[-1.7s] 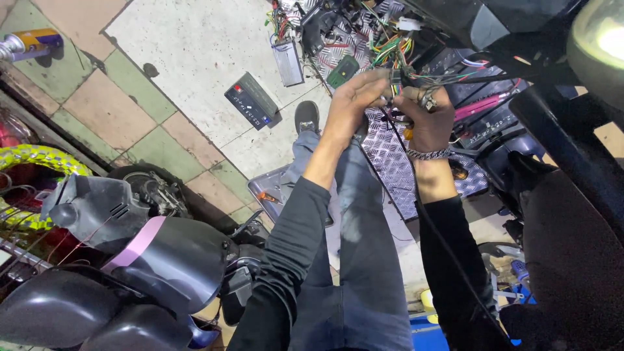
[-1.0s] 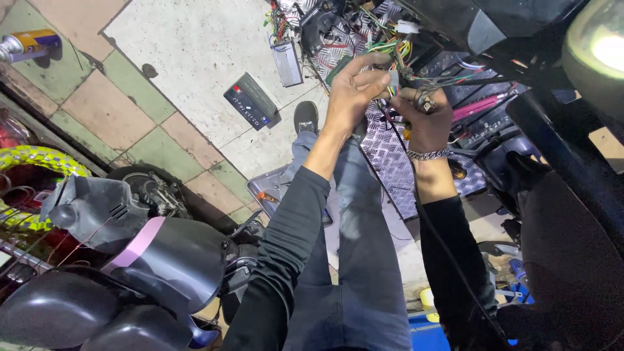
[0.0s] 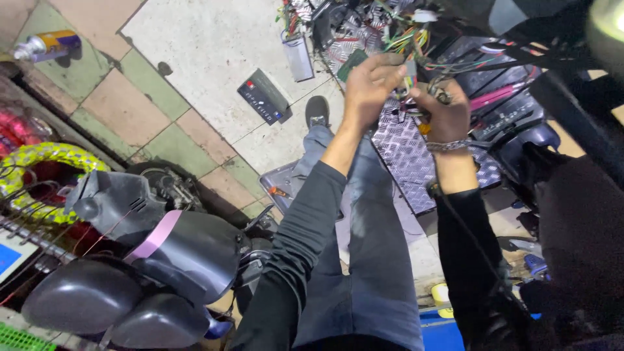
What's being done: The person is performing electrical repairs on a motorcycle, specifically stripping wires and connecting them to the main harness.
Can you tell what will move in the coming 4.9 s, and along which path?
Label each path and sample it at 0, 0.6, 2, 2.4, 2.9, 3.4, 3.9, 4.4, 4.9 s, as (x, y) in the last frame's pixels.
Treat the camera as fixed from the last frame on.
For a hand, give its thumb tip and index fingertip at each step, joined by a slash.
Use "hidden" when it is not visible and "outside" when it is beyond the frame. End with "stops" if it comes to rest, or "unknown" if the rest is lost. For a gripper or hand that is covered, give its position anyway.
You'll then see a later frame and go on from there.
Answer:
small lighter with metal top: (441, 96) hidden outside outside outside outside outside outside outside
left hand: (401, 75)/(398, 61) (346, 170)/(347, 173) outside outside outside outside outside outside outside
right hand: (418, 95)/(430, 90) (393, 196)/(392, 196) outside outside outside outside outside outside outside

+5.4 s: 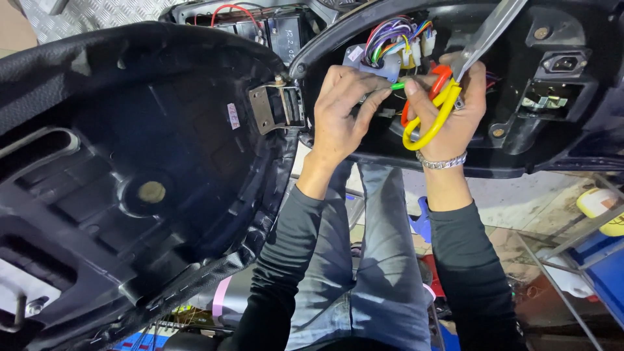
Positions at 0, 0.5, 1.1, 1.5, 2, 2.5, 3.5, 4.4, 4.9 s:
scissors with red and yellow handles: (449, 80) (449, 77) (452, 77) (450, 79) (437, 81) (470, 70) (500, 147) (483, 157) (445, 208)
controller lead with green connector: (398, 86) (400, 82) (409, 89) (408, 88) (397, 90) (378, 70) (337, 73) stops
small lighter with metal top: (458, 101) (456, 100) (456, 99) (456, 99) (447, 98) (482, 89) (507, 166) (494, 176) (457, 224)
left hand: (388, 96)/(386, 86) (386, 91)/(385, 83) (395, 93)/(402, 80) (389, 92)/(391, 82) (392, 96)/(392, 81) (372, 82)/(382, 59) (420, 106)/(415, 94) (403, 120)/(403, 108) (358, 186)/(359, 178)
right hand: (409, 85)/(446, 60) (410, 82)/(446, 57) (416, 81)/(440, 61) (416, 81)/(442, 59) (410, 85)/(433, 56) (429, 77)/(453, 46) (462, 147)/(484, 124) (447, 161)/(467, 136) (415, 208)/(428, 190)

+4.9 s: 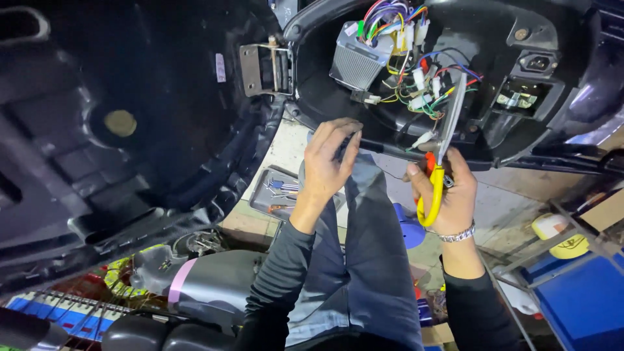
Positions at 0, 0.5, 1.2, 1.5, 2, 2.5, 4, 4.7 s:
scissors with red and yellow handles: (438, 166) (436, 175) (429, 180) (427, 183) (427, 186) (422, 192) (304, 302) (273, 301)
left hand: (361, 132)/(363, 125) (399, 93)/(396, 81) (371, 74)/(380, 69) (373, 76)/(379, 71) (375, 78)/(379, 80) (370, 85)/(374, 75) (239, 267)/(240, 260) (230, 270)/(231, 262)
right hand: (409, 166)/(423, 150) (416, 178)/(419, 167) (409, 183)/(412, 172) (408, 186)/(410, 174) (408, 190)/(409, 178) (404, 199)/(405, 186) (296, 311)/(308, 303) (266, 314)/(280, 294)

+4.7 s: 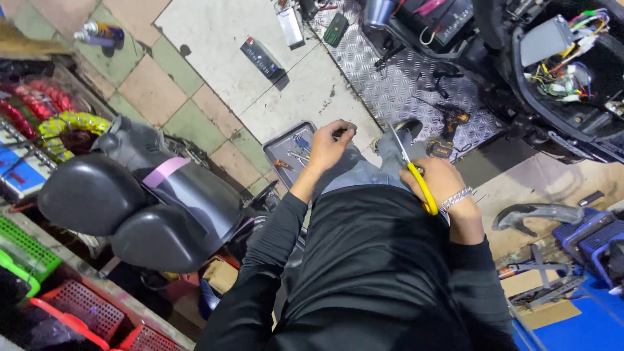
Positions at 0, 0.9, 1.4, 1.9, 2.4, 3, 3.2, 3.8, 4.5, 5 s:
scissors with red and yellow handles: (410, 167) (308, 84) outside (226, 32) (224, 31) (221, 27) (221, 27) (226, 29) (259, 12) (264, 15)
silver controller box with loose wires: (291, 26) (291, 26) (291, 26) (291, 26) (291, 26) (291, 26) (291, 26) (268, 17) (287, 23) (285, 30)
short wire with green connector: hidden hidden hidden outside outside hidden hidden hidden hidden (239, 19)
left hand: (351, 131)/(352, 127) (268, 74)/(270, 76) outside/(212, 5) outside outside outside outside outside (228, 6)/(237, 3) (232, 12)/(235, 9)
right hand: (403, 173)/(411, 169) (292, 85)/(304, 88) outside/(230, 7) (220, 32)/(223, 38) (217, 30)/(221, 37) (214, 25)/(218, 33) (215, 25)/(217, 32) (218, 28)/(222, 35) (244, 15)/(259, 15) (250, 25)/(261, 23)

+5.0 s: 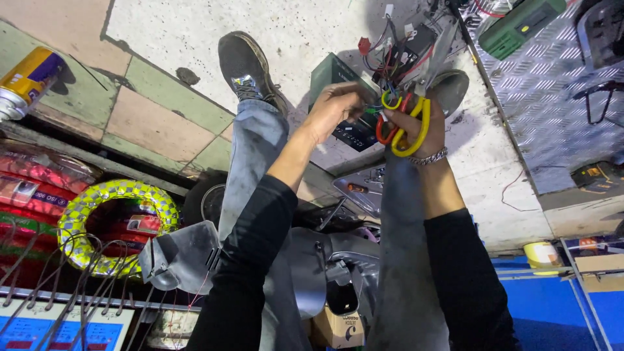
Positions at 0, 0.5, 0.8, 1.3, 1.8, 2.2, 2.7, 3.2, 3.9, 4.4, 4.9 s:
scissors with red and yellow handles: (420, 94) (421, 93) (424, 94) (422, 93) (423, 97) (425, 101) (424, 106) (394, 91) (405, 166) (402, 161) (395, 154)
silver controller box with loose wires: (411, 49) (413, 52) (414, 52) (411, 51) (408, 53) (412, 53) (412, 52) (403, 65) (387, 80) stops
short wire with green connector: (371, 110) (373, 113) (375, 114) (373, 115) (375, 120) (378, 123) hidden hidden hidden (365, 108) (358, 107)
left hand: (361, 104)/(369, 99) (353, 95)/(358, 94) (345, 97)/(348, 95) (358, 101)/(359, 95) (358, 91)/(365, 92) (351, 98)/(364, 99) (365, 93)/(374, 81) (372, 107)/(377, 102) (376, 109)/(377, 107) (378, 103)/(380, 102) (370, 100)/(373, 99)
right hand: (388, 113)/(408, 105) (391, 110)/(404, 108) (394, 112)/(407, 106) (391, 113)/(403, 108) (403, 120)/(405, 109) (404, 122)/(408, 104) (405, 121)/(425, 101) (382, 97)/(390, 69) (409, 152)/(406, 178) (404, 154)/(403, 172) (392, 144)/(390, 169)

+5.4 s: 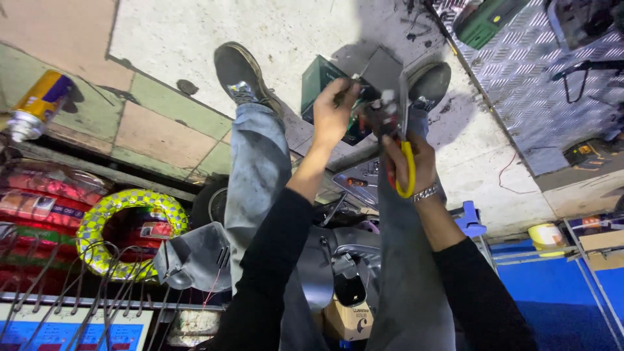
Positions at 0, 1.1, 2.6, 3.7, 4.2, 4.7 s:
scissors with red and yellow handles: (403, 141) outside outside outside outside outside
silver controller box with loose wires: (381, 72) (359, 22) stops
short wire with green connector: (349, 88) outside outside outside outside outside
left hand: (357, 90)/(359, 90) outside outside outside outside outside
right hand: (382, 140)/(392, 160) outside outside outside outside outside

